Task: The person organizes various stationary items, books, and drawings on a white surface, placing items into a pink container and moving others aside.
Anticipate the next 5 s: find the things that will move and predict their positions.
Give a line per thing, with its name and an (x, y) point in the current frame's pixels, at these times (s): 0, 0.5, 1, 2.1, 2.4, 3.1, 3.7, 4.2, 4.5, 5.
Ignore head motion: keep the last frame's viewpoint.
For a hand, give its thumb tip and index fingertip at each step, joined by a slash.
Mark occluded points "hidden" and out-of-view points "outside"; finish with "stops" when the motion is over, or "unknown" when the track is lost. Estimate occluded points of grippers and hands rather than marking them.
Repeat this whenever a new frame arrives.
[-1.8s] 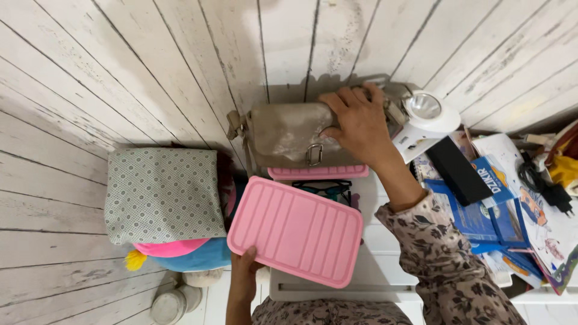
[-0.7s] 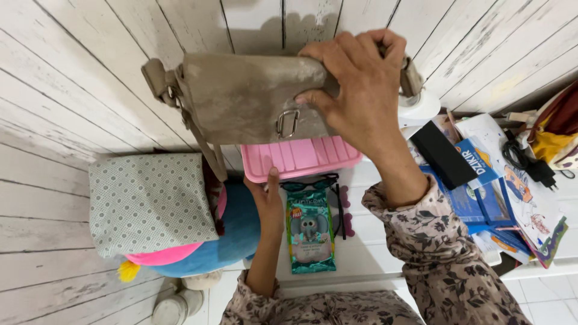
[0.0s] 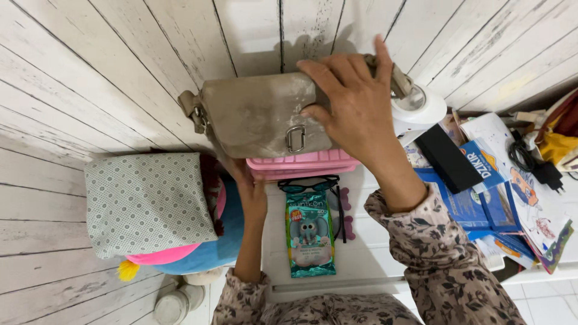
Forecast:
purple-tinted sunglasses: (340, 214) (340, 214) (340, 214) (341, 205) (354, 208) (361, 196) (300, 190) (304, 186) (307, 182) (307, 182)
black-framed sunglasses: (308, 184) (308, 184) (308, 184) (308, 184) (307, 183) (311, 193) (299, 197) (304, 196) (307, 191) (307, 191)
left hand: (263, 170)/(228, 151) (244, 162)/(210, 152) (283, 183)/(234, 154) (276, 194)/(267, 178) (291, 197)/(286, 178) (292, 203)/(291, 197) (291, 201)/(281, 188) (295, 213)/(276, 179) (290, 206)/(279, 181) (307, 199)/(298, 183)
right hand: (302, 116)/(303, 64) (336, 169)/(359, 144) (349, 160)/(352, 145) (337, 217)/(346, 209) (357, 214)/(362, 208) (363, 204)/(366, 186) (327, 188)/(314, 177) (332, 194)/(331, 183) (335, 199)/(334, 186) (406, 205)/(407, 190)

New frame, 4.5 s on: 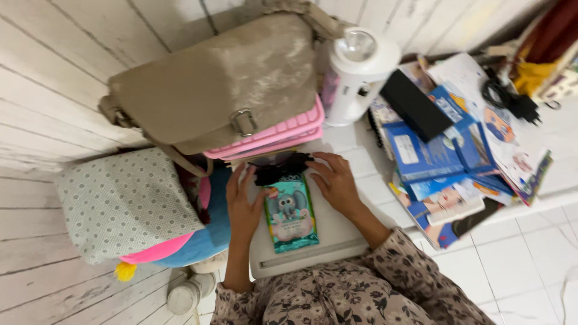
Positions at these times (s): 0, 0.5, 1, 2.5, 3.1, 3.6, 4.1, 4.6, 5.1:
black glasses case: (416, 105) (416, 105) (416, 105) (360, 169) (334, 176) (332, 171) (329, 166) (332, 183) (333, 186)
left hand: (268, 190)/(252, 167) (278, 182)/(266, 167) (416, 152)/(405, 130) (350, 189)/(327, 164) (344, 198)/(317, 194) (346, 193)/(319, 186) (352, 194)/(324, 184) (321, 217)/(280, 208) (319, 206)/(277, 201)
right hand: (312, 175)/(308, 163) (382, 171)/(380, 156) (467, 140)/(471, 120) (391, 181)/(374, 144) (353, 152)/(332, 136) (340, 178)/(327, 160) (335, 171)/(321, 153) (345, 208)/(327, 182) (345, 209)/(329, 187)

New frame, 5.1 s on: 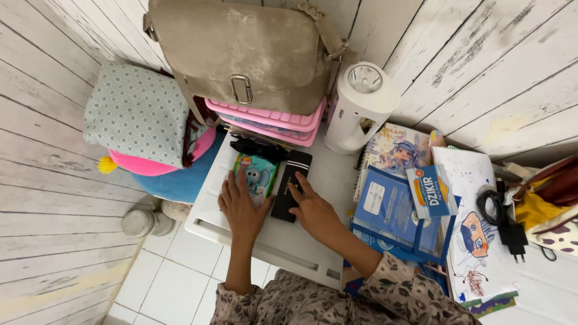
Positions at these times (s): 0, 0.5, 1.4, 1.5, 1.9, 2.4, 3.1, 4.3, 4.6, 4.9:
small blue DZIKIR booklet: (431, 191) (431, 191) (431, 191) (431, 191) (431, 191) (431, 191) (431, 191) (408, 204) (367, 186) (326, 176)
left hand: (273, 197)/(239, 168) (229, 142)/(206, 126) (266, 164)/(222, 124) (269, 162)/(226, 124) (276, 157)/(232, 124) (269, 152)/(221, 124) (322, 181)/(318, 166) (382, 196)/(376, 163) (339, 195)/(335, 173) (300, 179)/(300, 164)
right hand: (291, 212)/(290, 185) (295, 220)/(282, 187) (297, 209)/(270, 184) (304, 221)/(277, 192) (297, 211)/(278, 177) (296, 217)/(289, 180) (385, 197)/(393, 175) (430, 199)/(429, 191) (394, 190)/(396, 179) (345, 179)/(350, 175)

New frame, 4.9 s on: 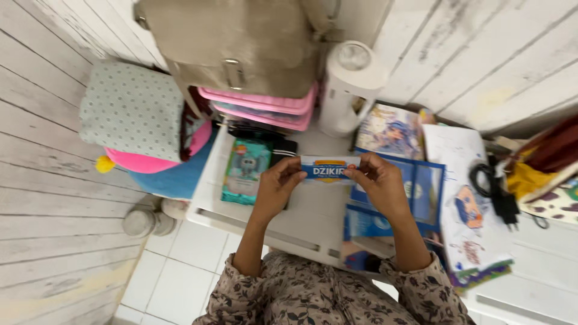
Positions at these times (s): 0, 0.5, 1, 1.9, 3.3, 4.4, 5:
small blue DZIKIR booklet: (329, 170) (281, 154) (339, 141) hidden (332, 132) stops
blue book in clear blue-edged pouch: (405, 187) (405, 187) (405, 187) (405, 187) (449, 192) (423, 187) (414, 185)
white drawing book with child's sketches: (466, 199) (466, 199) (466, 199) (466, 199) (466, 199) (479, 201) (486, 193)
left hand: (303, 175)/(302, 160) (232, 158)/(223, 141) (292, 169)/(292, 154) (304, 175)/(308, 158) (430, 239)/(379, 184) (398, 190)/(397, 176) (388, 188)/(389, 175)
right hand: (347, 171)/(352, 166) (302, 155)/(305, 150) (352, 154)/(358, 150) (310, 160)/(334, 133) (466, 226)/(462, 203) (425, 256)/(466, 206) (498, 244)/(491, 214)

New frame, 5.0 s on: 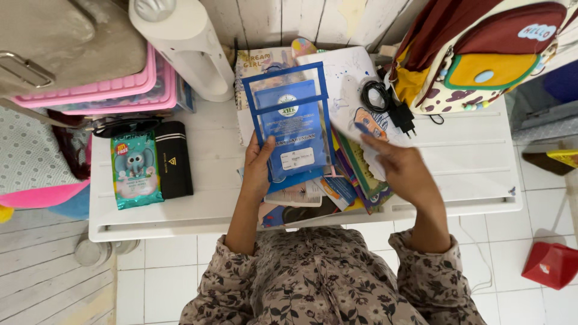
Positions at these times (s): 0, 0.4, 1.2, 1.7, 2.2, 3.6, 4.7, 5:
blue book in clear blue-edged pouch: (289, 126) (252, 138) (288, 142) (424, 155) (417, 153) (449, 155) stops
white drawing book with child's sketches: (357, 113) (340, 82) (311, 94) (287, 129) (329, 156) (341, 109) (302, 116) (311, 107)
left hand: (270, 138)/(274, 124) (224, 157)/(228, 140) (267, 155)/(274, 142) (265, 155)/(226, 134) (309, 163)/(291, 135) (304, 160)/(314, 130) (261, 123)/(273, 108) (296, 115)/(268, 89)
right hand: (377, 158)/(363, 133) (366, 161)/(356, 128) (330, 187)/(331, 142) (460, 169)/(457, 155) (441, 166)/(448, 160) (346, 179)/(335, 155) (364, 97)/(376, 67) (354, 107)/(356, 89)

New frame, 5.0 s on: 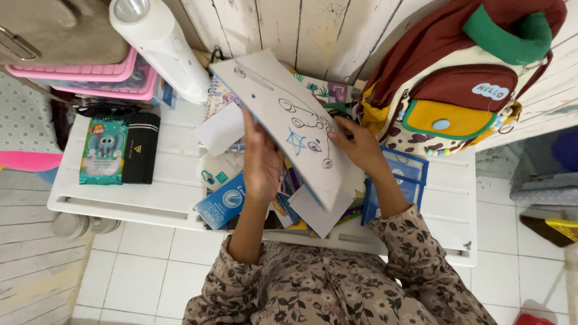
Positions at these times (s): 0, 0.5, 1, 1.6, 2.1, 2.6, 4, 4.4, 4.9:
white drawing book with child's sketches: (289, 126) (304, 114) (304, 113) (332, 123) (341, 152) (332, 151) (326, 145) (351, 157) (290, 198)
left hand: (258, 133)/(243, 104) (321, 151)/(277, 106) (330, 161)/(275, 122) (327, 155)/(298, 131) (349, 166)/(299, 124) (357, 175)/(300, 134) (297, 173)/(294, 151) (298, 229)/(288, 189) (175, 303)/(201, 239)
right hand: (330, 134)/(338, 117) (319, 180)/(339, 115) (337, 158)/(359, 106) (398, 167)/(400, 153) (373, 214)/(377, 198) (366, 232)/(372, 210) (354, 166)/(370, 118) (355, 162)/(371, 129) (310, 190)/(313, 147)

